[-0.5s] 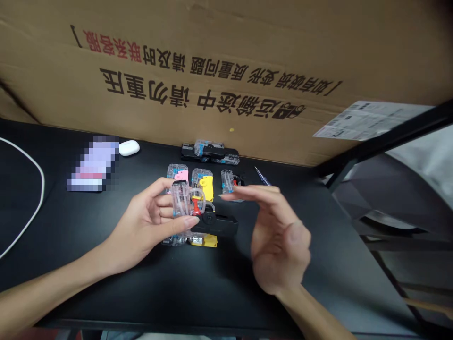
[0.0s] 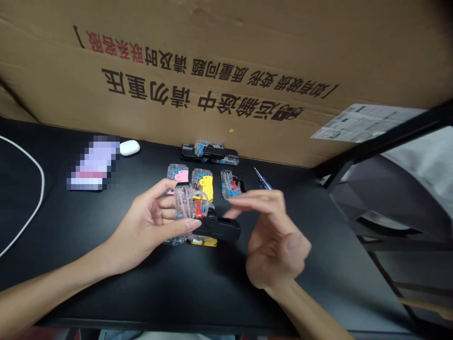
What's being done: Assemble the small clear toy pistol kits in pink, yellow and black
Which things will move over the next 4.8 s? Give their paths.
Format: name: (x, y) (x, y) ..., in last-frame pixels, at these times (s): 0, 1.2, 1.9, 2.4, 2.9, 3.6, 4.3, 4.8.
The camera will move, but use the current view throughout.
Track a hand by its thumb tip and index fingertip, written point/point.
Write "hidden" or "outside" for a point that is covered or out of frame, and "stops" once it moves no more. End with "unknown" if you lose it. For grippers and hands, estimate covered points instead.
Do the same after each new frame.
left hand: (205, 227)/(195, 194) (204, 221)/(196, 193) (200, 223)/(191, 189) (202, 220)/(192, 193) (199, 200)/(194, 191) (201, 210)/(206, 199) (185, 219)/(204, 195) (205, 221)/(208, 203)
right hand: (288, 233)/(230, 200) (309, 256)/(236, 214) (215, 224)/(209, 211) (209, 224)/(197, 210) (205, 225)/(206, 198) (213, 215)/(221, 195) (229, 200)/(231, 205) (217, 204)/(212, 201)

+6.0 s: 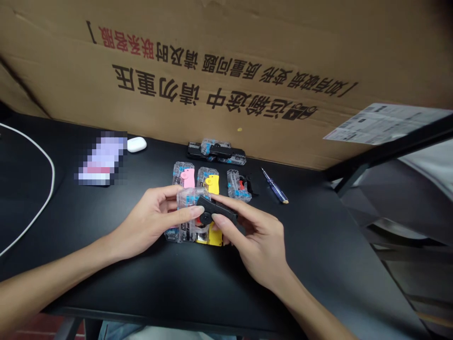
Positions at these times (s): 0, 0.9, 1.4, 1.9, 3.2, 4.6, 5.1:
clear and black folding toy pistol: (202, 210) (195, 202) (203, 208) (210, 204) (209, 207) (253, 220) (241, 225)
left hand: (209, 221)/(211, 195) (198, 195)/(201, 188) (202, 198)/(215, 197) (185, 211)/(213, 189) (209, 217)/(204, 193) (190, 209)/(189, 170) (189, 212)/(194, 177)
right hand: (210, 214)/(206, 196) (211, 218)/(207, 191) (232, 200)/(224, 190) (239, 189)/(234, 206) (202, 229)/(224, 200) (236, 245)/(234, 201) (230, 253)/(226, 205)

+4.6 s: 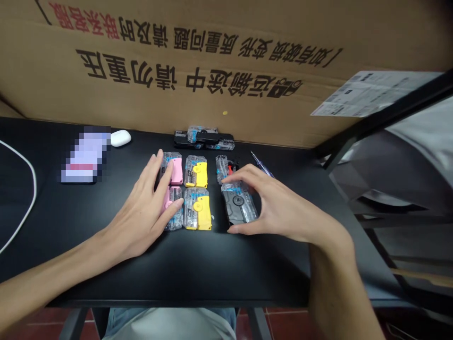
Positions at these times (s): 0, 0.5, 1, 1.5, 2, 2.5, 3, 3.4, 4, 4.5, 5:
clear and black folding toy pistol: (239, 203) (230, 209) (228, 208) stops
black plastic pistol shell piece: (234, 165) (234, 165) (234, 165) (234, 165) (241, 168) (243, 146) (178, 196) (179, 191) (175, 185) stops
left hand: (178, 198)/(175, 160) (178, 202)/(181, 167) (175, 204)/(183, 169) (179, 208)/(185, 169) (176, 207)/(183, 169) (177, 199)/(181, 153) (190, 214)/(186, 194) (189, 207)/(176, 198) (186, 200)/(177, 191) stops
right hand: (225, 228)/(222, 186) (221, 236)/(216, 191) (214, 238)/(215, 189) (243, 164)/(248, 162) (245, 168)/(249, 171) (241, 161)/(243, 156) (207, 188)/(203, 192) (212, 171)/(237, 162) (217, 169)/(232, 158) (217, 167)/(231, 161) (234, 166)/(227, 159)

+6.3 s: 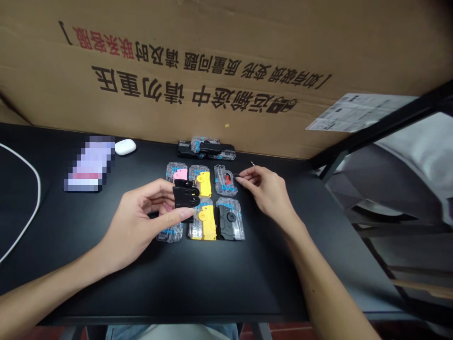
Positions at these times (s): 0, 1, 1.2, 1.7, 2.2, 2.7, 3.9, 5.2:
black plastic pistol shell piece: (185, 195) (186, 196) (185, 195) (182, 194) (174, 193) (182, 195) (184, 202) (183, 207)
small black round cap: hidden hidden hidden (238, 170) (189, 193) (193, 199) (192, 201) (199, 194)
left hand: (195, 210)/(186, 201) (198, 213)/(186, 203) (197, 207)/(190, 198) (194, 197)/(184, 194) (185, 190)/(183, 172) (191, 204)/(191, 186) (189, 208)/(196, 190) (193, 216)/(194, 196)
right hand: (235, 174)/(238, 178) (232, 172)/(228, 170) (232, 171)/(233, 172) (232, 171)/(239, 174) (188, 193)/(194, 194) (194, 200)/(195, 203) (195, 203)/(194, 205) (202, 196)/(202, 191)

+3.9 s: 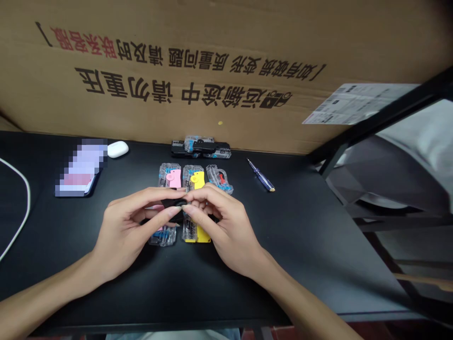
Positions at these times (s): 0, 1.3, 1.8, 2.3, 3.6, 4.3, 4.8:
black plastic pistol shell piece: (172, 205) (171, 210) (180, 228) (177, 224) (179, 229) (179, 237) (179, 235)
small black round cap: (181, 203) (188, 196) (190, 204) (185, 207) (188, 216) (189, 222) (188, 217)
left hand: (178, 210)/(184, 192) (182, 219)/(182, 198) (164, 222)/(196, 220) (174, 229)/(177, 198) (174, 235)/(183, 212) (172, 234)/(182, 219) (167, 233)/(181, 216)
right hand: (184, 205)/(183, 207) (192, 198)/(191, 192) (190, 204)/(187, 203) (195, 207)/(183, 207) (189, 219)/(186, 212) (187, 227)/(183, 217) (196, 214)/(185, 211)

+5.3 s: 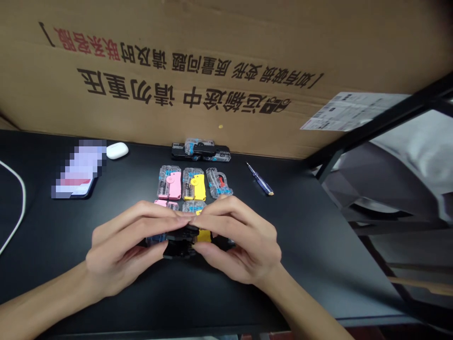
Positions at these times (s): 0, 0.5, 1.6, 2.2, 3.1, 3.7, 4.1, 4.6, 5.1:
black plastic pistol shell piece: (180, 242) (182, 243) (180, 212) (178, 225) (168, 215) (152, 224) (145, 234) (163, 248) (171, 238)
clear pistol body with red trigger: (219, 183) (219, 183) (218, 182) (230, 183) (226, 179) (219, 182) (166, 198) (176, 209) (164, 195)
small black round cap: (192, 229) (193, 230) (188, 220) (188, 224) (178, 206) hidden hidden hidden hidden
left hand: (172, 237)/(191, 222) (175, 240)/(186, 227) (187, 228)/(184, 201) (187, 222)/(189, 201) (173, 203)/(186, 190) (165, 202)/(175, 207) (169, 196)/(179, 202) (167, 202)/(185, 202) (154, 184)/(182, 187)
right hand: (194, 236)/(185, 225) (196, 230)/(185, 225) (218, 178)/(221, 168) (219, 179)/(225, 173) (223, 172)/(225, 166) (220, 174)/(225, 157) (181, 203)/(176, 169) (141, 257)/(154, 206) (147, 249)/(165, 215)

